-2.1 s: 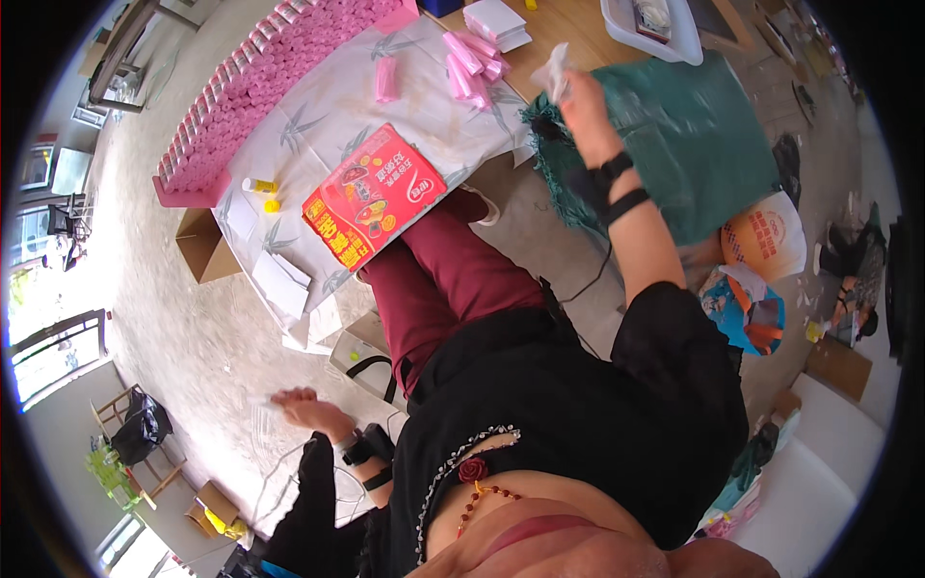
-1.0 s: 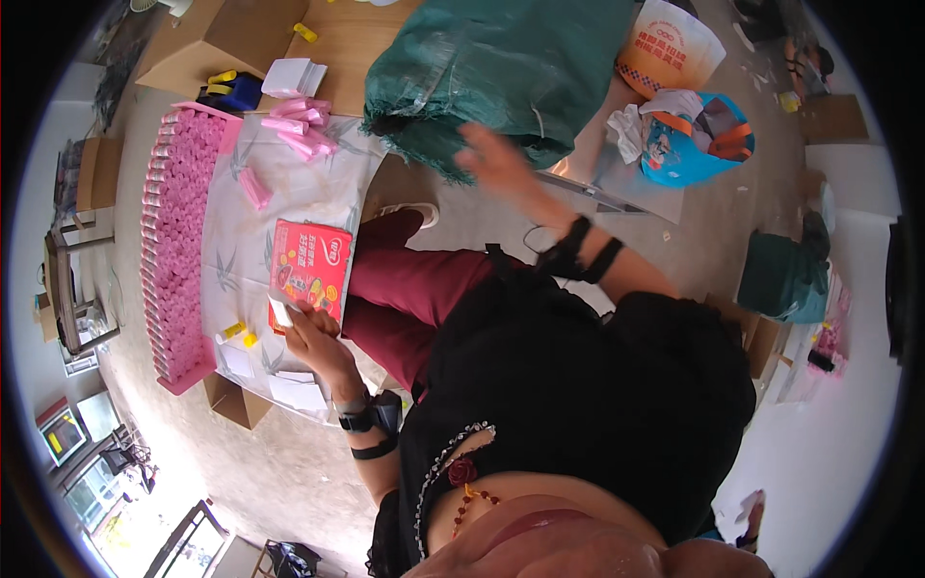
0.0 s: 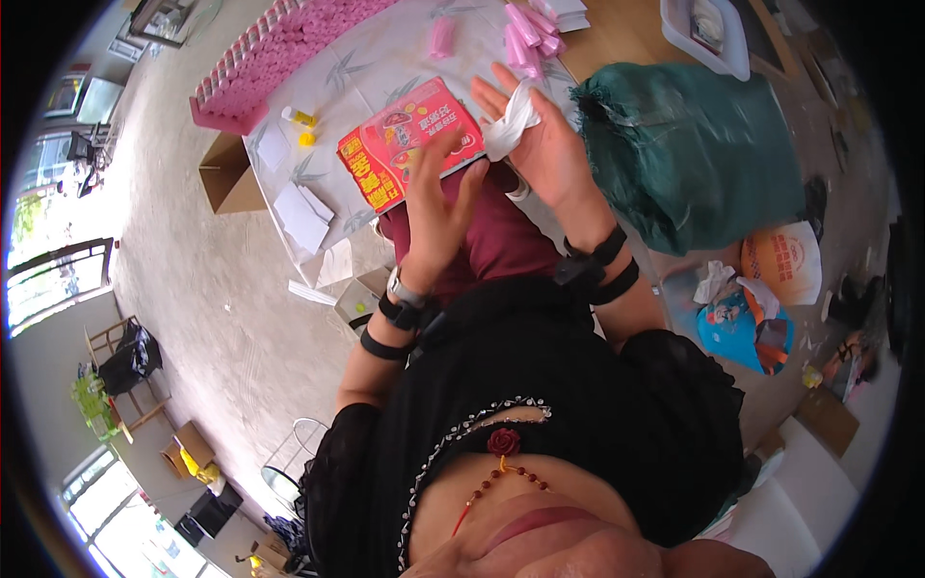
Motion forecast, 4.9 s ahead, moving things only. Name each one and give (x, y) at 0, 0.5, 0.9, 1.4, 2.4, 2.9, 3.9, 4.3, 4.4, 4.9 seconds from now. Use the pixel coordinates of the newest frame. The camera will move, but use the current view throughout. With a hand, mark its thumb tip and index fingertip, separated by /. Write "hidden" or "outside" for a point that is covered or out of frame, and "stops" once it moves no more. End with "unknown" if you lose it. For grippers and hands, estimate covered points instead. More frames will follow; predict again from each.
white tissue: (509, 123) (484, 139) (492, 141) (505, 135) (482, 135) (495, 157) (485, 144) (499, 156) stops
left hand: (498, 176)/(480, 140) (461, 157)/(451, 150) (459, 152)/(452, 146) (471, 144)/(470, 141) (461, 144)/(463, 122) (476, 185)/(492, 148) (454, 135)/(478, 150) (463, 140)/(477, 159) (464, 140)/(473, 158) (492, 151)/(474, 113)
right hand: (539, 89)/(495, 74) (494, 132)/(484, 132) (491, 148)/(498, 146) (507, 147)/(515, 141) (516, 138)/(507, 130) (509, 126)/(492, 119) (479, 138)/(454, 131) (487, 153)/(470, 142) (487, 153)/(473, 142) (511, 123)/(488, 131)

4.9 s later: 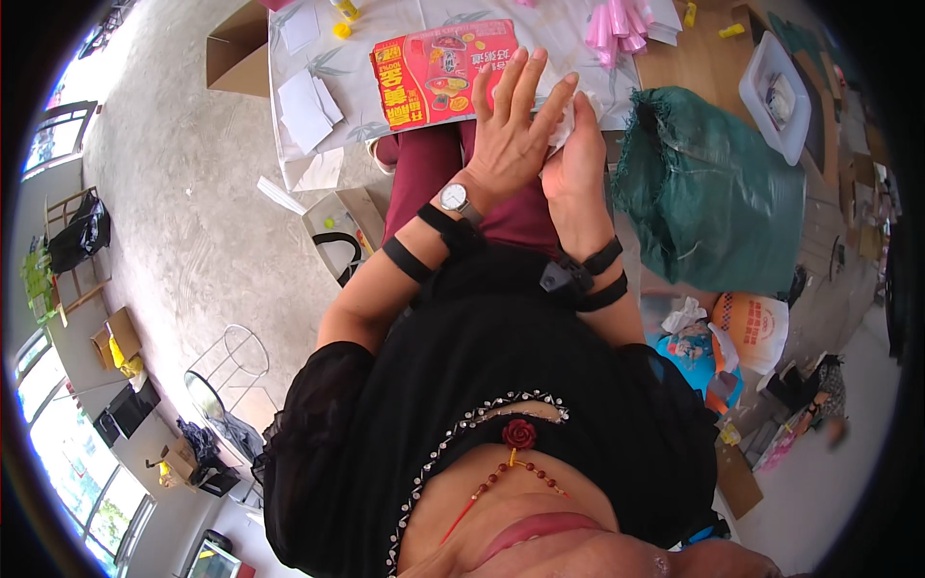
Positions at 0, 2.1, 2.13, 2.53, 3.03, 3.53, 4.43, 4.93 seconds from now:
white tissue: (561, 124) (595, 118) (589, 115) (612, 141) (594, 126) (580, 147) (564, 129) (468, 80)
left hand: (554, 115)/(563, 73) (601, 152)/(618, 98) (611, 175)/(626, 104) (611, 161)/(622, 121) (563, 149)/(617, 124) (580, 190)/(598, 165) (531, 159)/(563, 141) (444, 62)/(466, 67)
right hand: (582, 97)/(558, 94) (633, 121)/(622, 112) (624, 116)/(613, 106) (623, 125)/(618, 133) (626, 125)/(617, 124) (614, 122)/(608, 124) (646, 128)/(548, 95) (621, 102)/(586, 82)

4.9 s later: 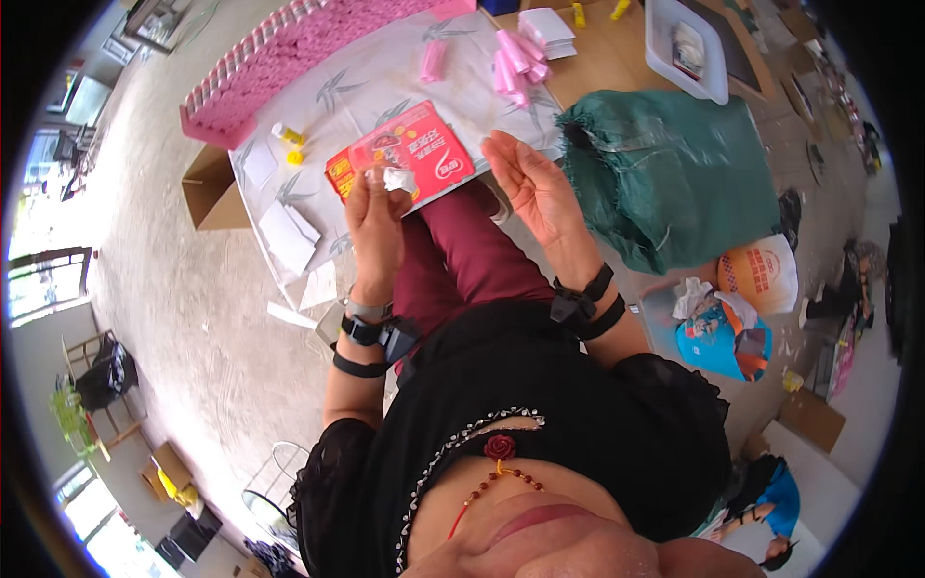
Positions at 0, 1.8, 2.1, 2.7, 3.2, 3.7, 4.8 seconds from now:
white tissue: (397, 179) hidden hidden (496, 175) (496, 190) (670, 272) hidden
left hand: (373, 171)/(392, 169) (485, 196)/(464, 151) (497, 218)/(474, 171) (469, 211)/(478, 190) (399, 204)/(407, 216) (449, 162)/(459, 202) (293, 265)/(292, 274)
right hand: (527, 141)/(496, 135) (475, 162)/(443, 148) (485, 165)/(449, 159) (511, 158)/(496, 150) (498, 167)/(481, 189) (679, 270)/(676, 269) (447, 193)/(435, 177)

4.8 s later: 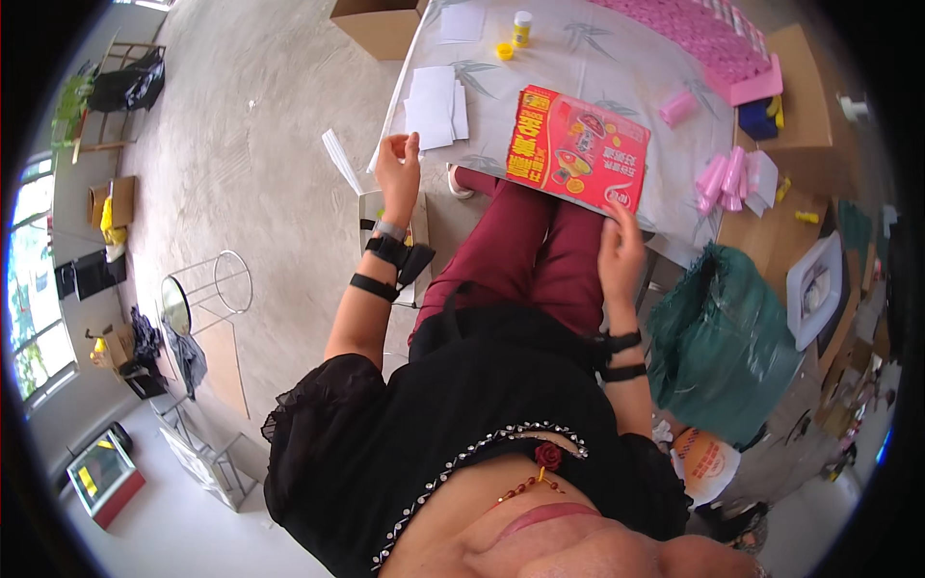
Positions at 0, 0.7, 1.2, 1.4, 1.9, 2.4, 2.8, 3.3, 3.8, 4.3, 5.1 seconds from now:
white paper sheets: (432, 110) (442, 129) (450, 141) (447, 142) (446, 143) (464, 139) (468, 157) (478, 153) (482, 146) (500, 167) (551, 189)
single white paper sheet: hidden (425, 77) (425, 77) (425, 77) (425, 77) (425, 77) (425, 77) (434, 84) (415, 82) (472, 114) (535, 133)
left hand: (417, 134)/(406, 139) (426, 135)/(413, 136) (434, 147)/(423, 143) (434, 145)/(425, 140) (426, 143)/(427, 147) (443, 143)/(443, 145) (417, 104)/(401, 107) (426, 87)/(414, 90) (404, 84)/(402, 86) (458, 141)/(467, 129) (515, 158)/(527, 157)
right hand: (611, 221)/(615, 200) (483, 144)/(486, 127) (472, 141)/(477, 123) (469, 137)/(475, 118) (468, 136)/(475, 116) (480, 133)/(484, 122) (483, 148)/(486, 137) (493, 146)/(497, 132) (496, 137)/(499, 124) (520, 153)/(525, 136) (580, 190)/(588, 176)

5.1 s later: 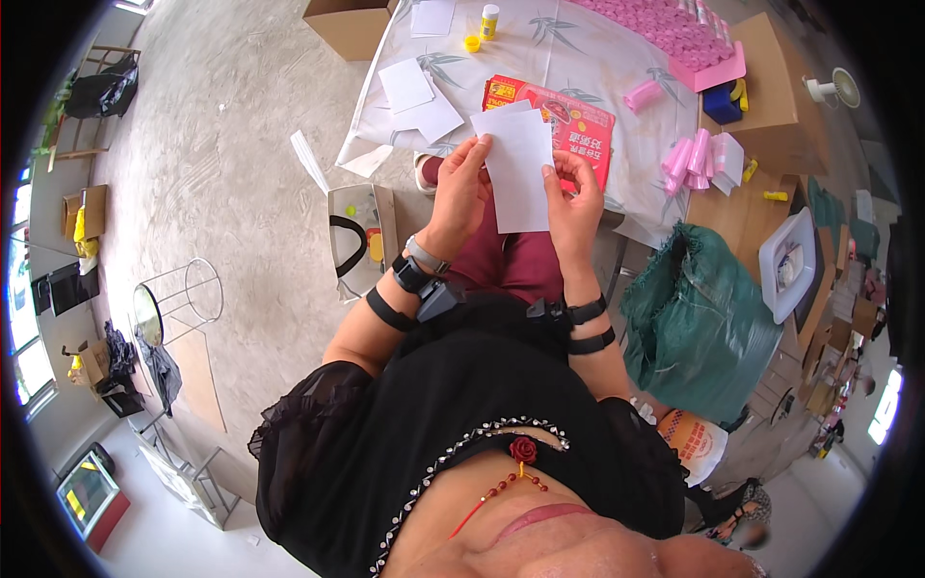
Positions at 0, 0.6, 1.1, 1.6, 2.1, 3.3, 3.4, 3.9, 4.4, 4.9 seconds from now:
right hand: (547, 168)/(554, 155) (551, 169)/(558, 154) (550, 173)/(558, 159) (553, 172)/(561, 159) (556, 172)/(562, 157) (553, 173)/(569, 159) (554, 178)/(570, 167) (556, 189)/(567, 187) stops

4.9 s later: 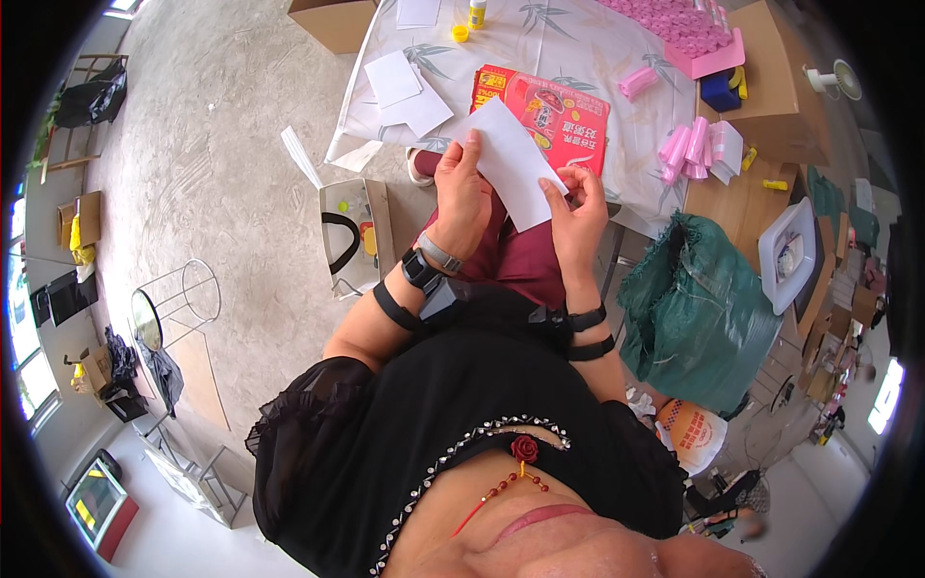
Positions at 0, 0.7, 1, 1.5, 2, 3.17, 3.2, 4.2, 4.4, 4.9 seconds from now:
left hand: (472, 135)/(480, 131) (477, 137)/(483, 133) (477, 138)/(483, 134) (479, 139)/(486, 136) (482, 141)/(489, 135) (492, 141)/(487, 128) (495, 142)/(489, 127) (514, 141)/(513, 136) (513, 141)/(513, 136) (504, 155)/(524, 156)
right hand: (544, 182)/(561, 176) (545, 177)/(564, 170) (545, 179)/(562, 170) (543, 179)/(558, 164) (544, 180)/(559, 160) (544, 168)/(556, 154) (543, 166)/(553, 153) (541, 170)/(542, 167) (542, 169)/(541, 164) (549, 164)/(551, 160)

